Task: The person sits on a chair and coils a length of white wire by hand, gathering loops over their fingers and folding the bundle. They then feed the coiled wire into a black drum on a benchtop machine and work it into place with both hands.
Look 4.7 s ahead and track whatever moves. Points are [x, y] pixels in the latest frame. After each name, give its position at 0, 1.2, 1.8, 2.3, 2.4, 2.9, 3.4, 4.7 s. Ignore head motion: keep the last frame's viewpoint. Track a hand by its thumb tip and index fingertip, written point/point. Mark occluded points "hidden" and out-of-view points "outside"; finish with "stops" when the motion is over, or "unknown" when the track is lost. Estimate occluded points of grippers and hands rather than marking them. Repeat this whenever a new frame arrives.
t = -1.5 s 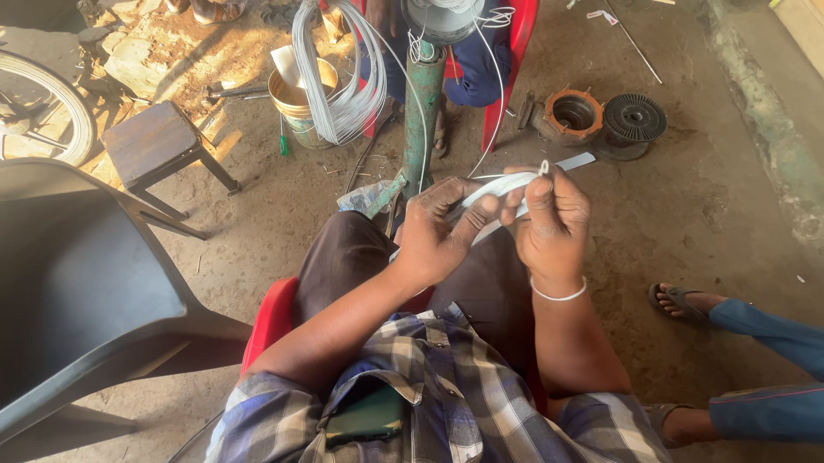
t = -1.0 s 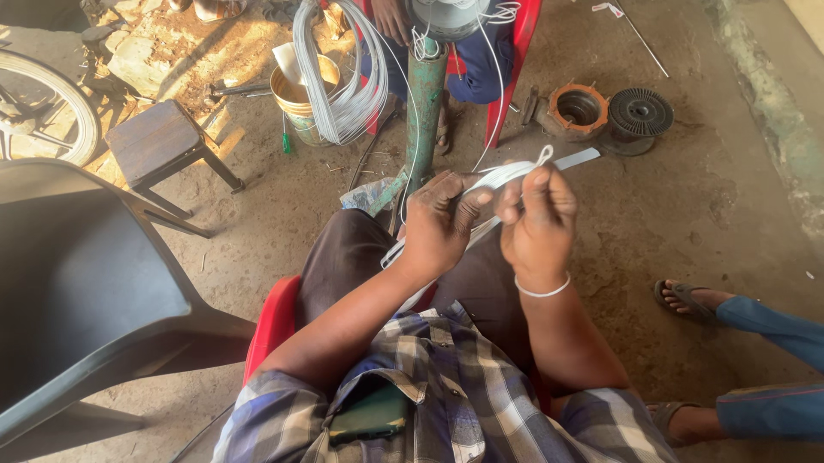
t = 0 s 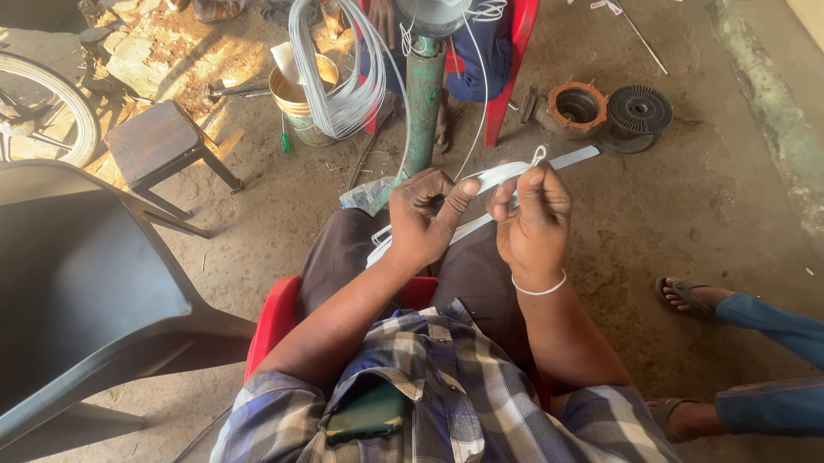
white wire coil: [487, 184] [482, 178] [462, 217] [463, 198] [460, 194] [448, 186] [447, 190] [460, 193]
left hand: [474, 184]/[455, 207] [446, 193]/[414, 208] [479, 170]/[476, 174] [476, 140]/[495, 163] [476, 148]/[495, 167] [455, 140]/[484, 159] [465, 136]/[484, 149] [473, 143]/[480, 133]
right hand: [539, 176]/[511, 174] [596, 142]/[574, 150] [494, 175]/[477, 166] [521, 148]/[504, 147] [523, 148]/[503, 157] [515, 149]/[509, 136] [503, 155]/[496, 145] [497, 165]/[484, 161]

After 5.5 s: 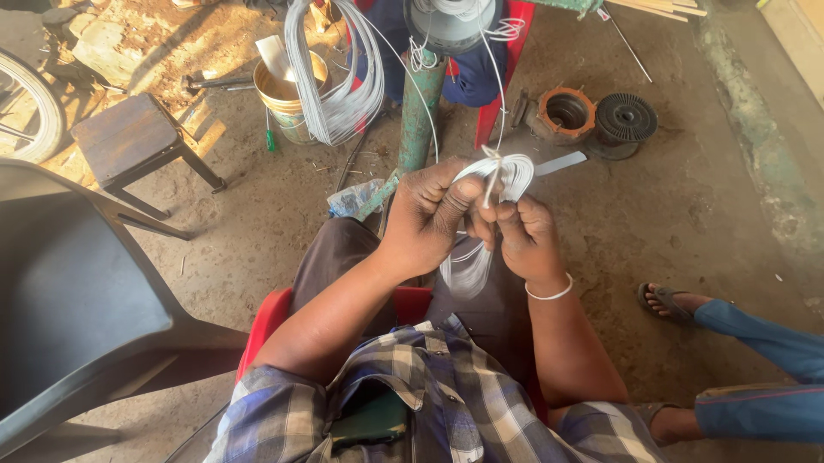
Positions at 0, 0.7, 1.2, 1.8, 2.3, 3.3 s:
white wire coil: [479, 225] [473, 210] [490, 196] [503, 215] [467, 194] [457, 187]
left hand: [471, 182]/[497, 183] [437, 168]/[464, 166] [473, 199]/[484, 199] [475, 218]/[491, 214] [454, 203]/[459, 187] [440, 185]/[444, 168]
right hand: [507, 210]/[481, 214] [481, 223]/[457, 212] [497, 213]/[496, 179] [567, 200]/[472, 172] [494, 198]/[503, 188] [479, 193]/[483, 194]

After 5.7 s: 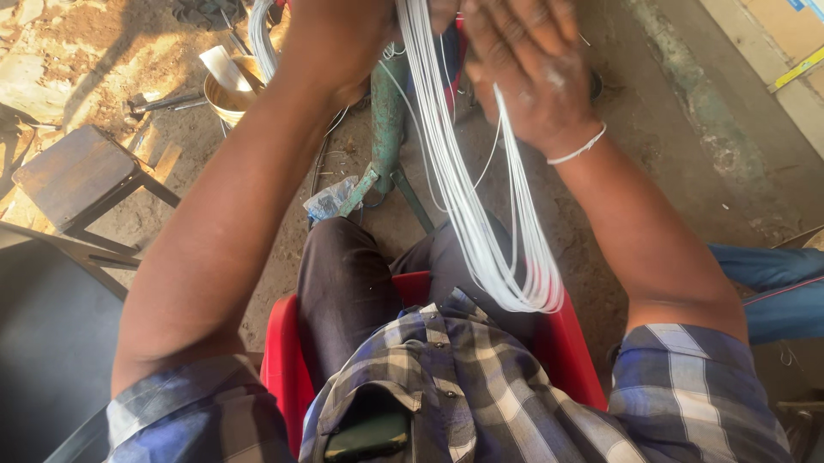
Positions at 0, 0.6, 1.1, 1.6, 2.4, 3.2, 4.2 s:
white wire coil: [479, 206] [470, 178] [462, 136] [448, 122] [438, 123] [453, 115] [454, 131]
left hand: [421, 8]/[400, 13] [435, 54]/[430, 8] [414, 11]/outside outside outside [389, 7]/outside [391, 24]/outside
right hand: [476, 59]/[471, 5] [463, 61]/[462, 0] [451, 7]/outside outside outside outside outside

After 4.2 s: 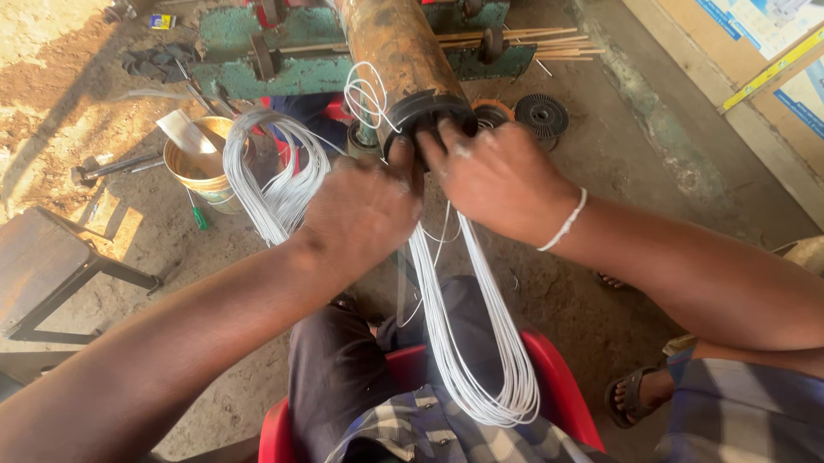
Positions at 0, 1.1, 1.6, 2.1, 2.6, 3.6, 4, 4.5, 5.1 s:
white wire coil: [469, 309] [473, 298] [475, 310] [492, 306] [480, 295] [459, 306] [454, 285] [476, 269] [464, 274]
left hand: [392, 196]/[390, 168] [404, 189]/[402, 161] [393, 206]/[381, 198] [392, 209]/[387, 199] [391, 194]/[386, 187] [395, 189]/[402, 150] [386, 184]/[394, 154] [393, 198]/[385, 195] [398, 174]/[395, 153]
right hand: [454, 166]/[434, 126] [466, 166]/[448, 133] [457, 174]/[471, 167] [466, 171]/[459, 146] [469, 168]/[455, 140] [461, 172]/[451, 142] [460, 166]/[445, 141] [461, 157]/[467, 154] [460, 169]/[452, 155]

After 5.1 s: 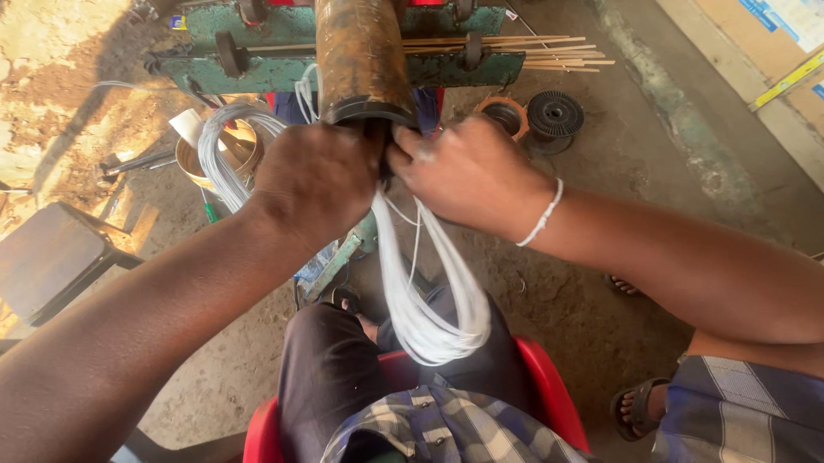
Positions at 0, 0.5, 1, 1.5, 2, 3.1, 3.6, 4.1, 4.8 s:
white wire coil: [427, 280] [405, 301] [421, 276] [423, 262] [394, 277] [411, 257] [417, 232] [412, 238] [406, 231]
left hand: [360, 174]/[359, 152] [352, 193]/[364, 141] [358, 198]/[363, 164] [349, 194]/[350, 186] [344, 201]/[356, 156] [358, 201]/[362, 171] [359, 189]/[360, 167] [362, 194]/[365, 165] [355, 187]/[355, 157]
right hand: [424, 170]/[416, 155] [419, 188]/[410, 156] [424, 178]/[416, 155] [424, 166]/[424, 144] [423, 193]/[410, 164] [428, 194]/[408, 159] [416, 167]/[420, 142] [417, 200]/[413, 166] [423, 172]/[417, 147]

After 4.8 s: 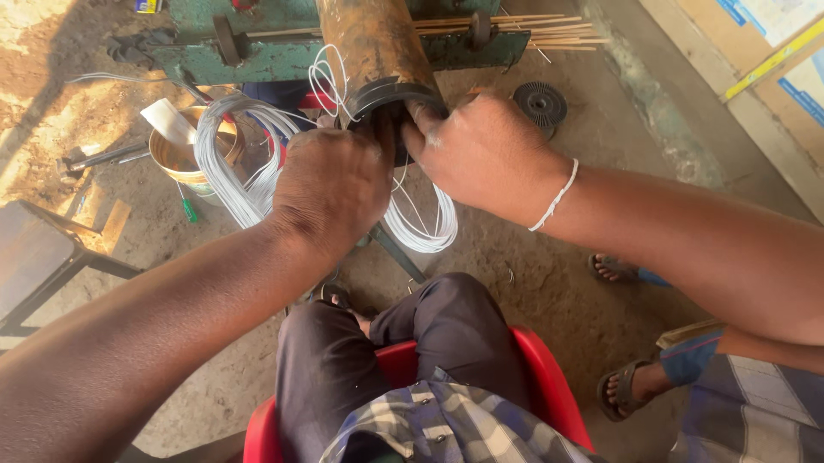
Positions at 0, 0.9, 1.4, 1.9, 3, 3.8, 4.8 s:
white wire coil: [420, 216] [453, 204] [419, 213] [428, 204] [448, 219] [431, 175] [427, 166]
left hand: [365, 170]/[363, 138] [394, 187]/[375, 168] [378, 192]/[384, 140] [368, 183]/[373, 150] [371, 196]/[363, 179] [380, 192]/[392, 144] [374, 195]/[392, 124]
right hand: [437, 153]/[431, 127] [450, 175]/[439, 144] [447, 181]/[439, 152] [437, 160]/[429, 142] [450, 177]/[436, 145] [463, 203]/[451, 155] [451, 169]/[431, 131]

